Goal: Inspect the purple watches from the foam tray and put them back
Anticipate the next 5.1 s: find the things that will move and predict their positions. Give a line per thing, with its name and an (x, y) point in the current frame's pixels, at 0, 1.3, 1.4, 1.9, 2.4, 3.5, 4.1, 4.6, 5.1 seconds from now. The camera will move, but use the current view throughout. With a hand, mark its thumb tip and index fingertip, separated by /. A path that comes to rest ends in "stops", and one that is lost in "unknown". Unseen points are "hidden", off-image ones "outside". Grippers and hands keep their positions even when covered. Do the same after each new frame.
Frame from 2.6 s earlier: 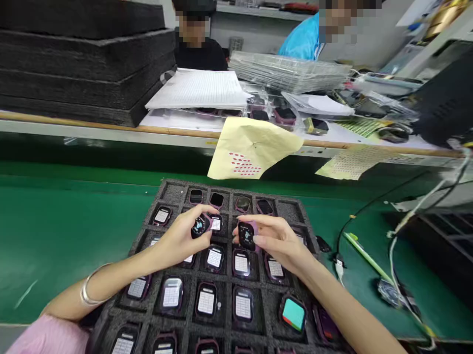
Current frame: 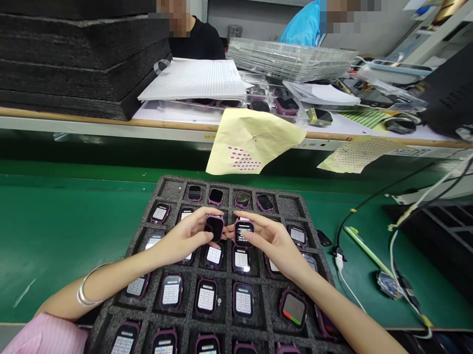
purple smartwatch: (214, 228) (199, 223) (201, 228) (201, 224) (200, 225) (198, 225) (195, 220) (194, 218) (210, 224)
purple smartwatch: (244, 232) hidden hidden (293, 208) stops
purple smartwatch: (265, 202) (268, 198) (272, 193) (248, 222) (250, 224) (251, 232) (255, 227) (258, 229) (239, 227)
left hand: (216, 234)/(225, 214) (210, 228)/(216, 213) (208, 232)/(218, 219) (209, 231)/(217, 210) (209, 229)/(217, 211) (206, 230)/(216, 213) (203, 224)/(212, 208) (201, 221)/(209, 206) (213, 227)/(219, 209)
right hand: (242, 231)/(235, 212) (259, 196)/(262, 196) (266, 191)/(261, 188) (257, 227)/(246, 205) (256, 229)/(245, 208) (255, 239)/(246, 217) (257, 234)/(254, 213) (261, 237)/(255, 215) (247, 227)/(233, 210)

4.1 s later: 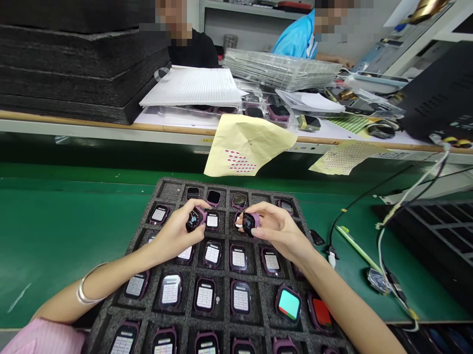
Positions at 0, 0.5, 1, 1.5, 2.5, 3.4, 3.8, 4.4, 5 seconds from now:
purple smartwatch: (194, 219) (194, 217) (208, 223) (210, 227) (202, 212) (170, 190) stops
purple smartwatch: (251, 223) (253, 225) (236, 225) (240, 229) (239, 222) (245, 223) stops
purple smartwatch: (192, 194) (192, 194) (192, 194) (192, 194) (192, 194) (197, 192) (198, 192) (204, 213) (206, 216)
left hand: (201, 223)/(210, 208) (200, 220)/(207, 206) (211, 226)/(217, 209) (212, 232)/(220, 213) (213, 227)/(211, 198) (202, 196)/(198, 197) (203, 194)/(201, 188) (215, 218)/(218, 208) (213, 224)/(218, 208)
right hand: (253, 231)/(249, 212) (256, 233)/(251, 214) (243, 225)/(230, 210) (242, 228)/(233, 208) (248, 221)/(238, 199) (248, 227)/(241, 208) (253, 223)/(242, 206) stops

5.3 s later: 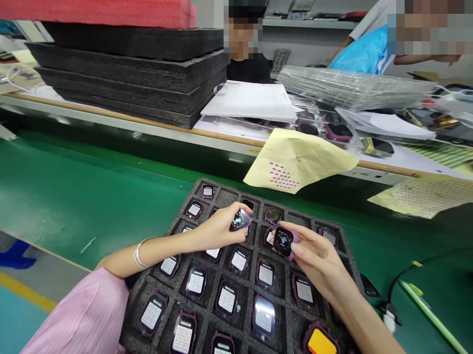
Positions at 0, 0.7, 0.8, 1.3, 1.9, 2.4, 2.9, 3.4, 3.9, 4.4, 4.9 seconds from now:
purple smartwatch: (284, 241) (284, 244) (283, 244) (282, 245) (281, 247) (273, 244) (276, 247) (280, 238) (301, 228) hidden hidden
purple smartwatch: (239, 220) (237, 219) (237, 218) (236, 221) (237, 219) (248, 231) (249, 234) (245, 231) (246, 232) (245, 234) (237, 227)
purple smartwatch: (273, 215) (273, 215) (273, 215) (273, 215) (273, 215) (273, 215) (273, 215) (273, 215) (273, 215) (279, 222) (286, 222)
left hand: (245, 230)/(253, 214) (242, 228)/(250, 210) (243, 228)/(250, 209) (241, 228)/(248, 215) (246, 233)/(249, 215) (248, 244)/(257, 218) (247, 241)/(256, 224) (248, 239)/(252, 222) (250, 242)/(254, 225) (251, 242)/(254, 226) (244, 234)/(251, 223)
right hand: (289, 242)/(279, 222) (289, 245)/(280, 226) (290, 245)/(280, 225) (288, 246)/(278, 228) (288, 245)/(275, 226) (280, 239)/(269, 222) (280, 243)/(272, 223) (279, 248)/(277, 217) (299, 230)/(294, 217) (284, 220)/(281, 221) (278, 212)/(275, 214)

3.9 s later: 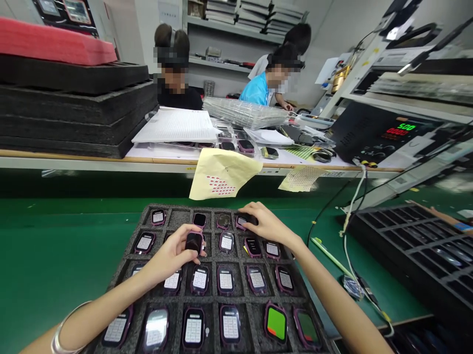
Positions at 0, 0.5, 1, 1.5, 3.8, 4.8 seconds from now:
purple smartwatch: (194, 243) (195, 244) (187, 240) (189, 243) (181, 249) (192, 247)
purple smartwatch: (223, 220) (225, 222) (226, 221) (221, 231) (225, 246) (221, 241)
right hand: (241, 223)/(235, 214) (229, 219)/(228, 220) (218, 214)/(219, 217) (224, 231)/(217, 215) (231, 258)/(218, 236) (224, 239)/(216, 225)

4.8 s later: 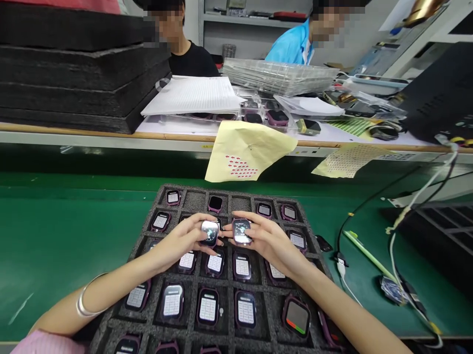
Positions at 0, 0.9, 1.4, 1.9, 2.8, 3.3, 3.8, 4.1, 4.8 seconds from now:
purple smartwatch: (209, 233) (207, 229) (200, 222) (198, 231) (198, 231) (199, 233) (198, 235) (198, 233) (201, 230)
purple smartwatch: (242, 231) (242, 225) hidden hidden (240, 206) stops
purple smartwatch: (215, 204) (215, 204) (216, 202) (228, 205) (235, 229) (232, 231) (235, 238) (241, 237) (241, 236)
left hand: (210, 232)/(217, 220) (211, 231)/(215, 215) (210, 227)/(210, 208) (206, 235)/(211, 221) (208, 236)/(213, 218) (208, 238)/(216, 219) (207, 238)/(216, 215) stops
right hand: (245, 229)/(235, 212) (237, 235)/(234, 205) (221, 207)/(219, 202) (220, 203)/(219, 202) (240, 228)/(228, 213) (236, 233)/(226, 216) (238, 238)/(228, 219) (245, 238)/(234, 218) (242, 234)/(232, 217)

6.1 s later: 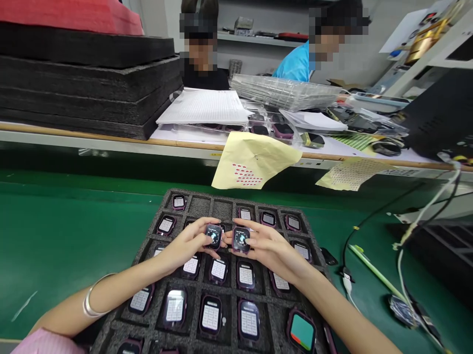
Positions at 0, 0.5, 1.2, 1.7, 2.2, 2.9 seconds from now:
right hand: (248, 239)/(234, 218) (243, 240)/(234, 216) (240, 258)/(233, 223) (242, 251)/(236, 219) (244, 233)/(237, 222) (248, 234)/(239, 222)

